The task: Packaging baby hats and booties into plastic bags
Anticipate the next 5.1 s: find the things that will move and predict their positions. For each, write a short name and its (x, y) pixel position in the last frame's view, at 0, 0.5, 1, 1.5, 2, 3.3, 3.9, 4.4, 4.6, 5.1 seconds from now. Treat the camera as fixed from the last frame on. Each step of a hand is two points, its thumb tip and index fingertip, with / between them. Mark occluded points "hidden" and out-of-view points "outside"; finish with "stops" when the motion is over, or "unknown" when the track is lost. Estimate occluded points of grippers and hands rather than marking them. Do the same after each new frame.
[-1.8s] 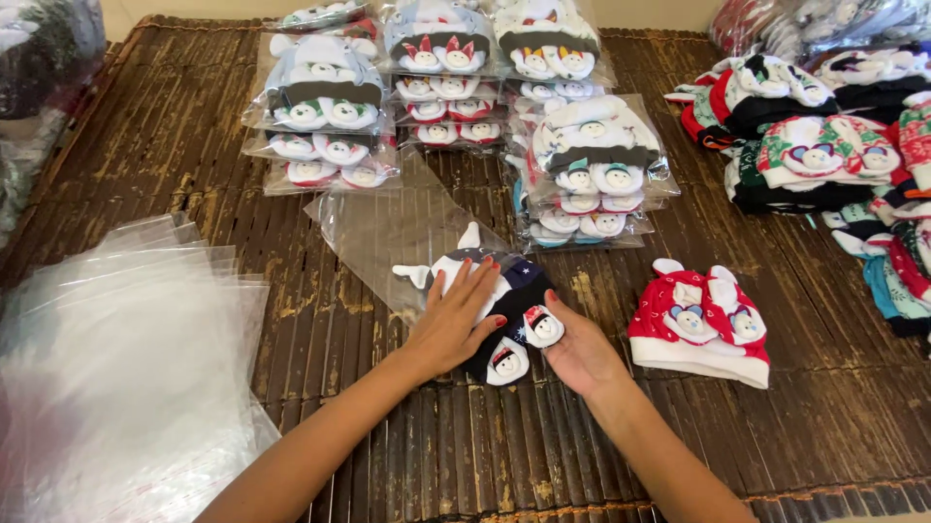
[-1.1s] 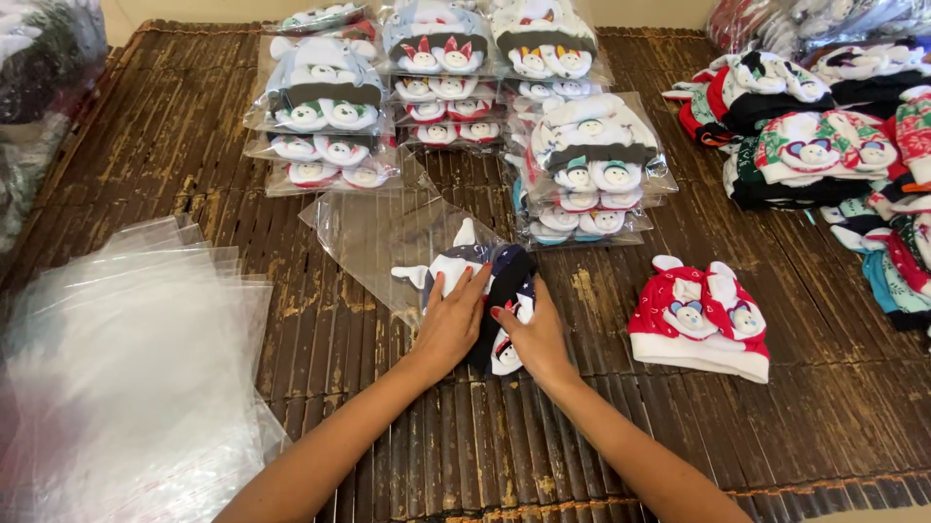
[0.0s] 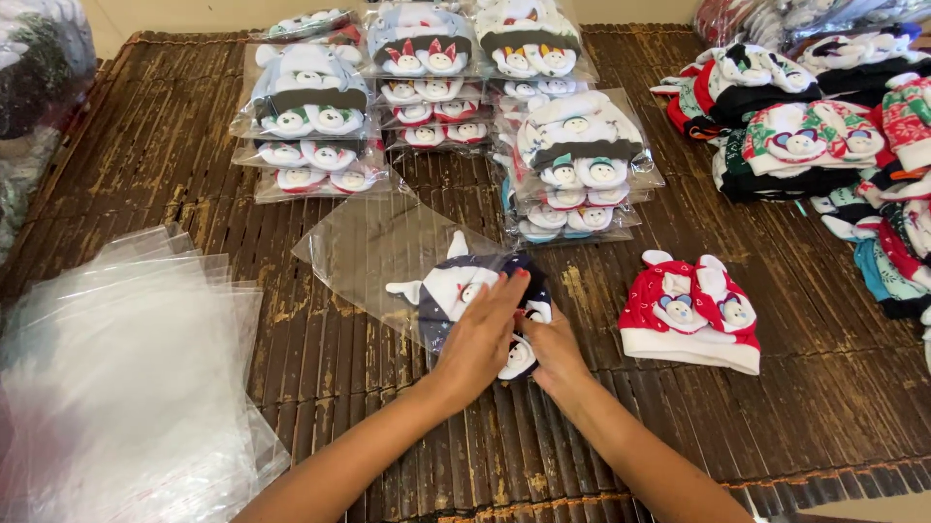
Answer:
navy baby hat with snowman booties: (477, 302) (480, 304) (478, 292) (484, 291) (482, 296) (471, 278) (469, 287) (478, 292) (479, 293) (484, 298)
clear plastic bag: (400, 259) (399, 260) (452, 263) (474, 274) (471, 278) (474, 289) (474, 307) (480, 306) (482, 310) (488, 314)
left hand: (507, 317)/(526, 272) (482, 297)/(494, 259) (514, 323)/(543, 280) (525, 371)/(551, 327) (493, 363)/(515, 341) (509, 376)/(518, 344) (410, 346)/(412, 350) (422, 347)/(422, 343) (412, 332)/(415, 330) (433, 358)/(432, 358)
right hand: (506, 311)/(518, 299) (498, 317)/(514, 299) (509, 309)/(515, 293) (533, 352)/(527, 321) (504, 402)/(512, 347) (466, 321)/(458, 282) (578, 326)/(566, 327) (559, 310)/(554, 312) (557, 326)/(554, 329) (563, 323)/(562, 333)

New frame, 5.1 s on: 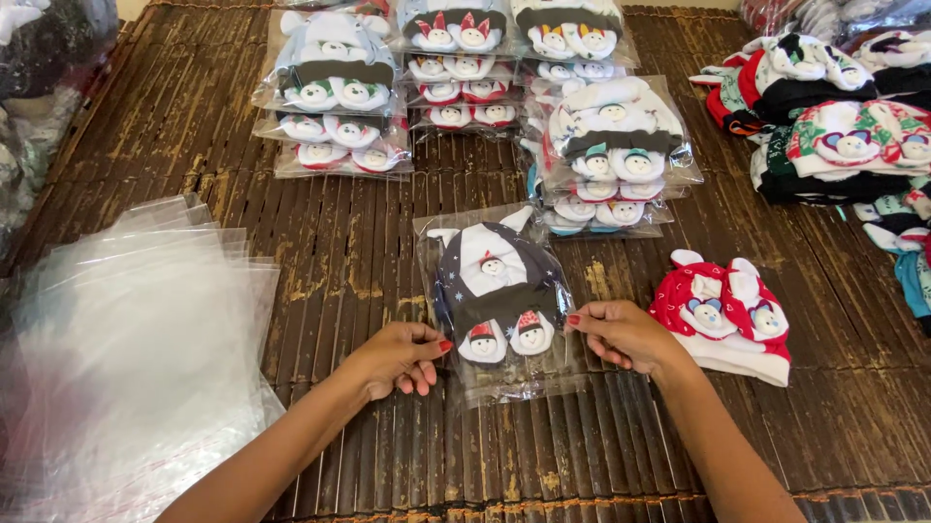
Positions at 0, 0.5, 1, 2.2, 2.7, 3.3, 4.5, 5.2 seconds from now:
navy baby hat with snowman booties: (496, 288) (491, 269) (480, 274) (484, 269) (481, 273) (462, 277) (612, 102) (602, 98)
clear plastic bag: (499, 304) (492, 284) (480, 289) (485, 282) (482, 275) (462, 277) (614, 103) (602, 99)
left hand: (441, 345)/(440, 345) (409, 304)/(415, 305) (407, 316)/(416, 318) (418, 329)/(418, 313) (421, 343)/(430, 322) (411, 325)/(396, 289) (562, 138)/(555, 113) (594, 242)/(585, 248)
right hand: (575, 318)/(574, 328) (576, 283)/(568, 292) (557, 302)/(552, 303) (572, 309)/(569, 316) (559, 314)/(554, 318) (528, 308)/(527, 275) (678, 141)/(691, 118) (619, 203)/(626, 104)

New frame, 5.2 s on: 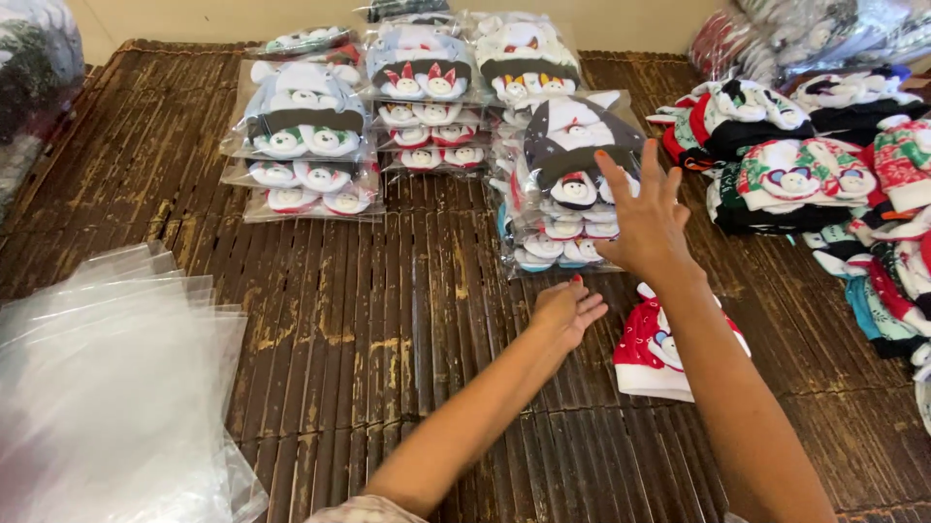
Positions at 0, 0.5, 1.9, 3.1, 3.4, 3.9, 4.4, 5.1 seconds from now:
navy baby hat with snowman booties: (579, 148) (586, 137) (558, 103) stops
clear plastic bag: (579, 150) (586, 138) (559, 107) stops
red baby hat with white ears: (672, 347) (672, 347) (672, 347) (672, 347) (672, 347) (567, 347) (475, 397) (481, 402)
red bootie with mouse face: (668, 343) (668, 343) (668, 343) (668, 343) (668, 343) (559, 332) (457, 385) (460, 388)
red bootie with mouse face: (731, 342) (731, 342) (731, 342) (731, 342) (731, 342) (605, 340) (513, 380) (506, 375)
pile of hats with green-red patterned booties: (796, 186) (796, 186) (796, 186) (817, 271) (828, 345) (732, 362) (712, 387) (717, 405)
stack of bagged hat sets: (567, 225) (577, 206) (559, 171) stops
left hand: (577, 281)/(568, 285) (561, 251)/(562, 262) (525, 242)/(520, 238) (512, 286)/(521, 265) (510, 284)/(520, 265) (534, 343)/(530, 304) (424, 422)/(434, 349) (450, 434)/(453, 411)
right hand: (599, 247)/(602, 155) (596, 223)/(579, 161) (643, 182)/(653, 173) (739, 275)/(743, 277) (738, 354)/(729, 346) (623, 368)/(617, 371) (596, 411)/(593, 391) (520, 410)/(500, 377)

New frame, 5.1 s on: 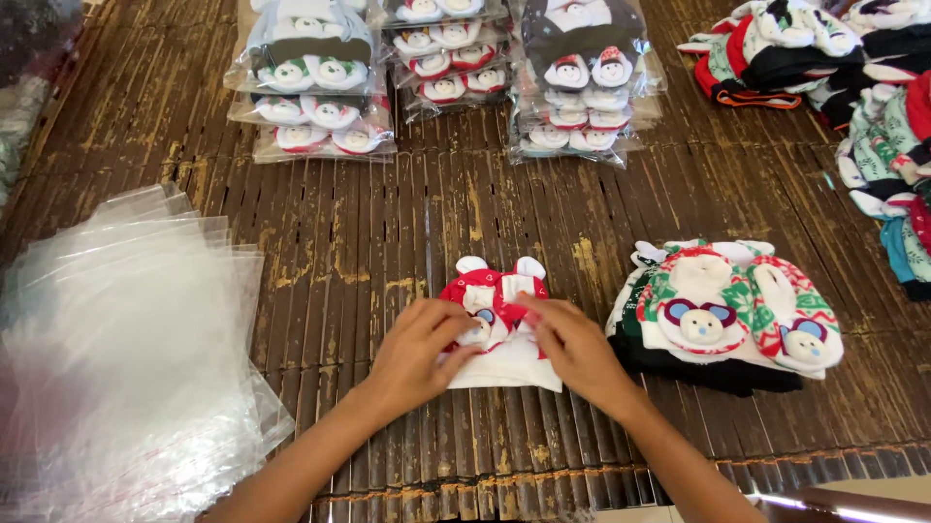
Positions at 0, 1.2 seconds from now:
red bootie with mouse face: (477, 318) (502, 311)
red bootie with mouse face: (522, 302) (583, 278)
left hand: (473, 347)/(476, 327) (494, 366)/(485, 349)
right hand: (538, 327)/(519, 297) (507, 349)/(498, 308)

